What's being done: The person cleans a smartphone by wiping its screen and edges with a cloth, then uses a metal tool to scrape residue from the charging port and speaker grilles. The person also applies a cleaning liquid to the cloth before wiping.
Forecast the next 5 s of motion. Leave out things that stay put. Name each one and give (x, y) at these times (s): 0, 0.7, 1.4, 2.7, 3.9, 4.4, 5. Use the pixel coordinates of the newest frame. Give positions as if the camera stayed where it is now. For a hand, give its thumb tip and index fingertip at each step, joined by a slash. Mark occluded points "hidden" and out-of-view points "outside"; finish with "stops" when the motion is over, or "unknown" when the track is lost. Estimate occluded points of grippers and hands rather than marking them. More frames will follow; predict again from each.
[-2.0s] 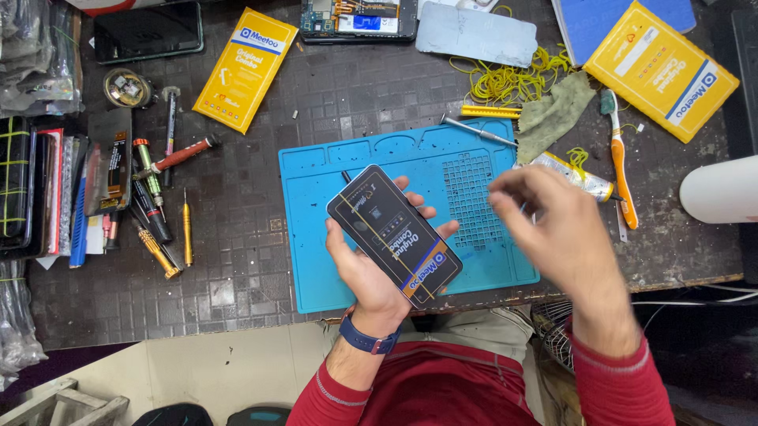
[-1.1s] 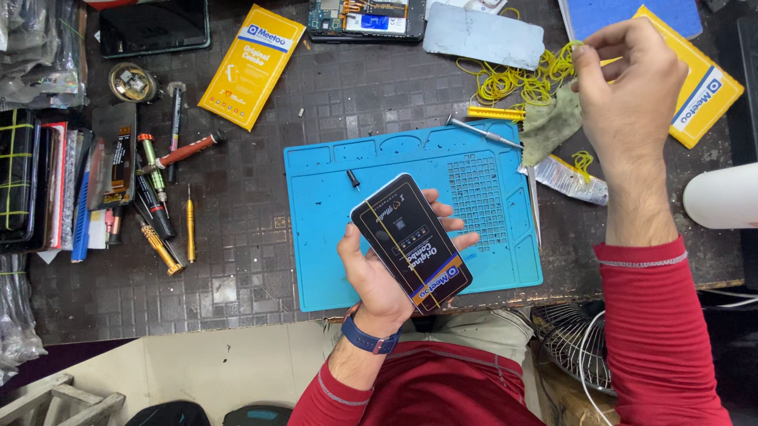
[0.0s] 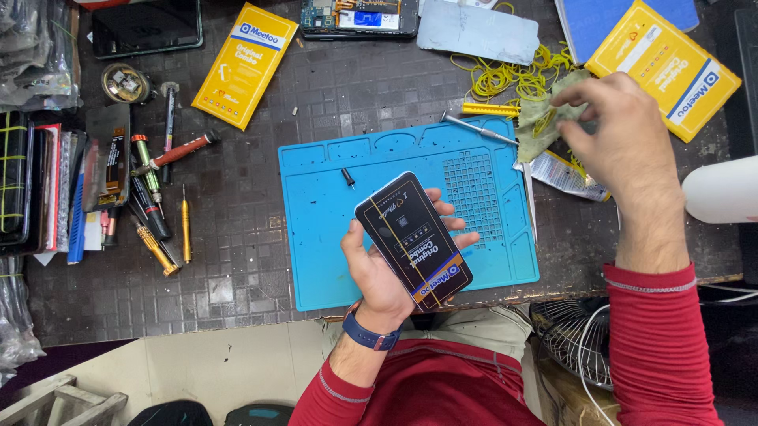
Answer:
light blue smartphone with printed screen film: (413, 243) (473, 180) (454, 163) (459, 250) (490, 247) (483, 344) (485, 342)
yellow rubber band: (545, 120) (522, 117) (537, 116) (526, 203) (481, 244) (495, 352) (608, 334)
left hand: (350, 217)/(433, 193) (424, 127)/(502, 113) (402, 118)/(473, 100) (406, 187)/(495, 201) (389, 224)/(461, 213) (446, 353)/(488, 339) (476, 366)/(499, 303)
right hand: (564, 129)/(563, 107) (530, 123)/(535, 116) (597, 83)/(592, 93) (594, 172)/(575, 161) (581, 244)/(550, 245) (526, 328)/(543, 326) (751, 317)/(669, 289)

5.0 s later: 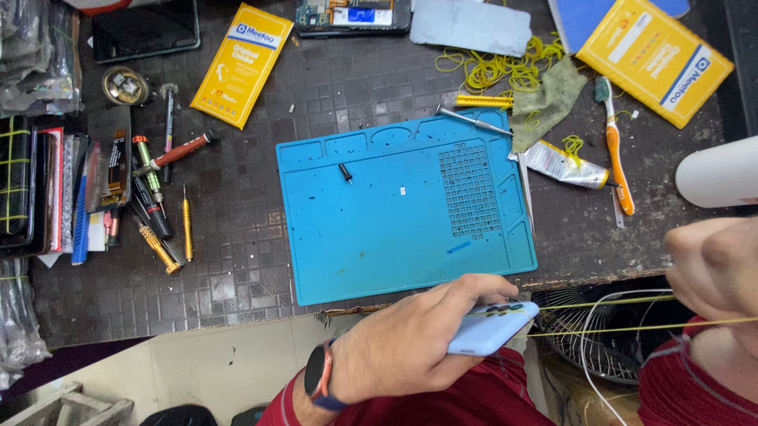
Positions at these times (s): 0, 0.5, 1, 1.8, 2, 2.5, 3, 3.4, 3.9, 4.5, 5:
light blue smartphone with printed screen film: (491, 328) (483, 262) (490, 274) (489, 276) (491, 269) (482, 274) (462, 277) (478, 296) (481, 318) (501, 339) (487, 304)
yellow rubber band: (616, 316) (571, 237) (602, 312) (556, 253) (541, 311) (529, 282) (473, 272) (489, 292) (495, 315) (516, 339) (507, 302)
left hand: (483, 351)/(505, 288) (469, 289)/(478, 239) (479, 291)/(482, 244) (494, 304)/(532, 294) (492, 289)/(536, 281) (494, 284)/(472, 260) (427, 240)/(446, 228) (430, 243)/(459, 222) (438, 262)/(463, 243) (487, 292)/(508, 273) (489, 269)/(480, 247)
right hand: outside/(678, 268) outside/(726, 181) (753, 291)/(753, 324) (756, 197)/(624, 202) (716, 265)/(632, 176) (641, 278)/(580, 202) (597, 251)/(558, 216) (632, 325)/(581, 289) (520, 330)/(501, 314) (532, 316)/(512, 311) (542, 318)/(505, 297)

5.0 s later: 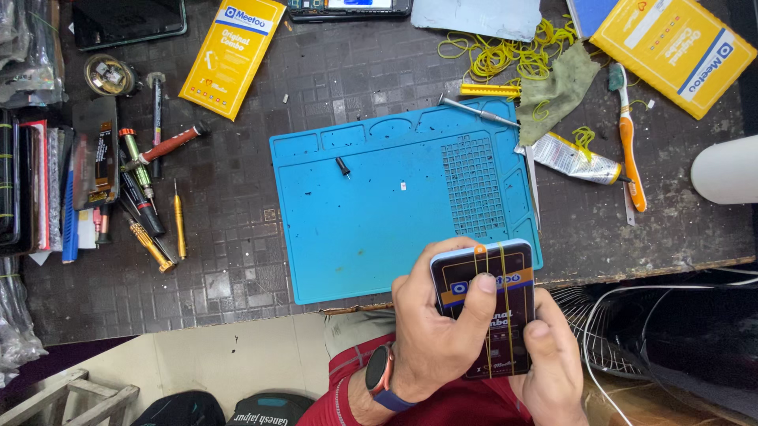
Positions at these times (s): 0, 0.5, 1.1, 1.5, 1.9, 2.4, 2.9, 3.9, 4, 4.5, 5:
light blue smartphone with printed screen film: (486, 310) (469, 305) (488, 308) (484, 305) (485, 311) (436, 259) (416, 252) (423, 250) (428, 258) (418, 293) (417, 265)
yellow rubber band: (507, 308) (485, 297) (493, 286) (488, 283) (487, 291) (437, 246) (417, 240) (425, 248) (427, 256) stops
left hand: (487, 278)/(479, 253) (404, 303)/(479, 243) (470, 360)/(471, 279) (471, 353)/(465, 286) (469, 370)/(467, 300) (319, 268)/(372, 220) (294, 254)/(348, 194) (319, 218)/(379, 194) (332, 228)/(386, 213) (339, 268)/(362, 249) (391, 262)/(404, 192)
right hand: (543, 323)/(504, 299) (519, 304)/(535, 277) (478, 347)/(510, 294) (481, 342)/(500, 301) (480, 352)/(496, 327) (480, 315)/(529, 299) (455, 318)/(492, 292) (474, 305)/(492, 278) (486, 303)/(506, 281) (482, 317)/(501, 306) (446, 321)/(464, 275)

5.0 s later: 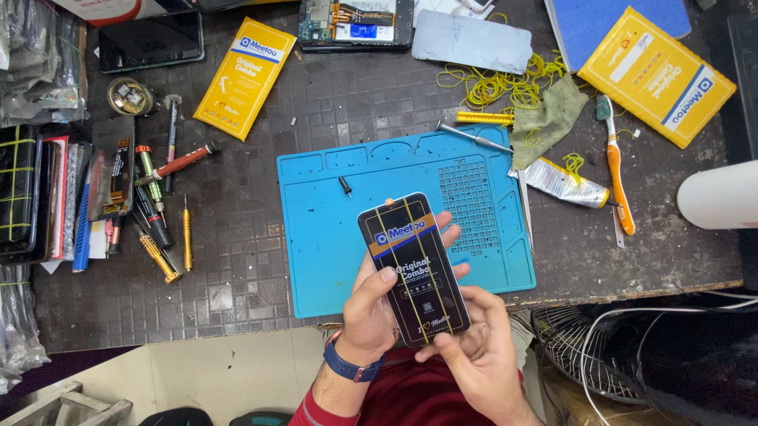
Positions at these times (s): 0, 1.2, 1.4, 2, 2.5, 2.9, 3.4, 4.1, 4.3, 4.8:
light blue smartphone with printed screen film: (413, 271) (427, 237) (413, 249) stops
yellow rubber band: (428, 267) (440, 226) (417, 229) stops
yellow and silver glue tube: (566, 185) (570, 188) (646, 212) (467, 322) (440, 338) (419, 310) (421, 311) (424, 293) (443, 312) (450, 310)
small black glue cap: (345, 186) (345, 186) (356, 199) (386, 234) hidden hidden hidden (515, 269) (503, 277) (495, 292)
left hand: (389, 270)/(402, 206) (443, 231)/(439, 197) (390, 197)/(383, 168) (377, 216)/(410, 225) (424, 259)/(477, 278) (397, 228)/(428, 279) (388, 226)/(433, 276) (449, 290)/(449, 263) (475, 307)/(469, 286) (477, 306)/(476, 280)
right hand: (441, 334)/(458, 289) (578, 212)/(602, 201) (641, 243)/(701, 242) (474, 290)/(492, 267) (464, 277)/(459, 271) (434, 287)/(451, 241) (443, 265)/(454, 252) (513, 274)/(532, 248) (507, 289)/(520, 260) (497, 301)/(511, 272)

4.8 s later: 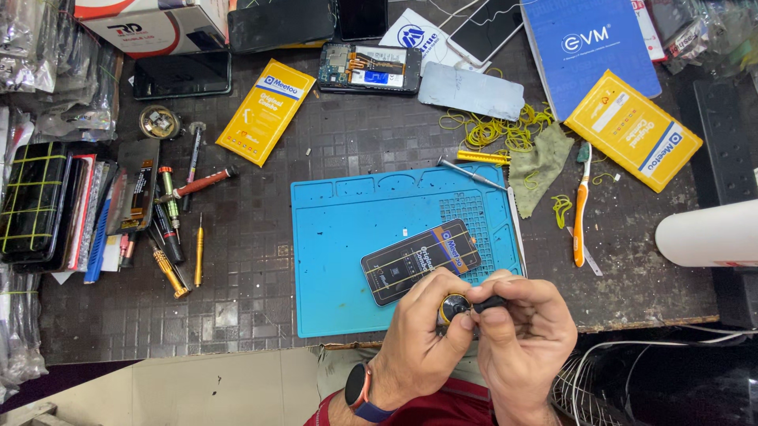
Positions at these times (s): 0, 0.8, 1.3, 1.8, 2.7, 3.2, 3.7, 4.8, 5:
yellow and silver glue tube: (452, 308) (449, 305) (395, 252) (295, 199) (293, 168) (298, 172) stops
small black glue cap: (489, 304) (482, 306) (425, 247) (337, 181) (346, 183) stops
grey-green cloth: (538, 166) (538, 166) (538, 166) (538, 166) (550, 164) (481, 256) (441, 276) (446, 289) (455, 287)
white cleaner bottle: (708, 234) (708, 234) (708, 234) (708, 234) (708, 234) (708, 234) (708, 234) (708, 234) (739, 230)
metal tweezers: (515, 226) (515, 226) (515, 226) (519, 227) (527, 204) (546, 212) stops
left hand: (474, 314)/(472, 294) (470, 312)/(456, 285) (428, 259)/(405, 239) (342, 193)/(320, 166) (338, 187)/(336, 174) (461, 285)/(437, 225) (433, 277)/(439, 265) (446, 290)/(451, 259) (448, 287)/(458, 260)
right hand: (492, 313)/(504, 288) (476, 307)/(500, 299) (473, 291)/(494, 262) (511, 265)/(529, 255) (544, 194)/(550, 187) (495, 260)/(504, 246) unknown

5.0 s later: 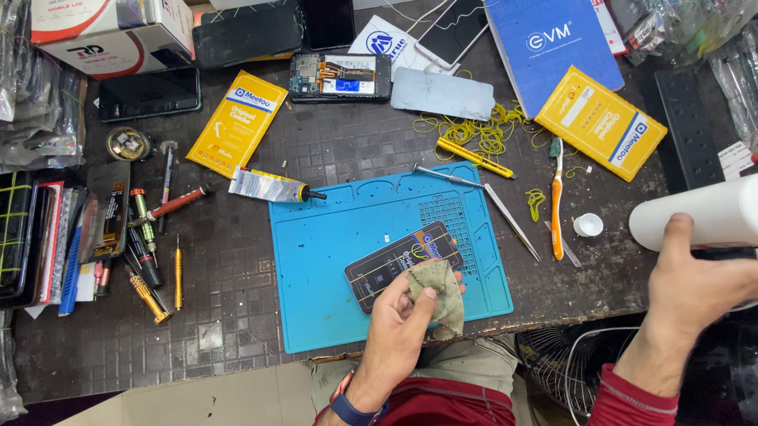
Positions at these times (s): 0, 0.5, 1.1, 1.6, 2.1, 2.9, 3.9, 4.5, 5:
grey-green cloth: (436, 293) (457, 306) (466, 311) (465, 306) (464, 303) (467, 300) (464, 304) stops
white cleaner bottle: (701, 217) (671, 224) (614, 210) (608, 208) (605, 204) (698, 200) stops
white bottle cap: (587, 225) (587, 225) (587, 225) (587, 225) (587, 225) (587, 225) (640, 230) hidden hidden
left hand: (433, 292)/(441, 263) (453, 297)/(467, 269) (466, 302)/(476, 267) (468, 300)/(478, 265) (467, 299)/(477, 264) (468, 300)/(478, 262) (462, 300)/(471, 262) (464, 302)/(472, 263) (464, 305)/(463, 259)
right hand: (671, 238)/(744, 240) (619, 230)/(683, 216) (528, 259)/(514, 255) (515, 274)/(507, 261) (519, 270)/(507, 262) (653, 212)/(698, 183) (628, 236)/(645, 211) (723, 188)/(742, 174) (588, 261)/(604, 239)

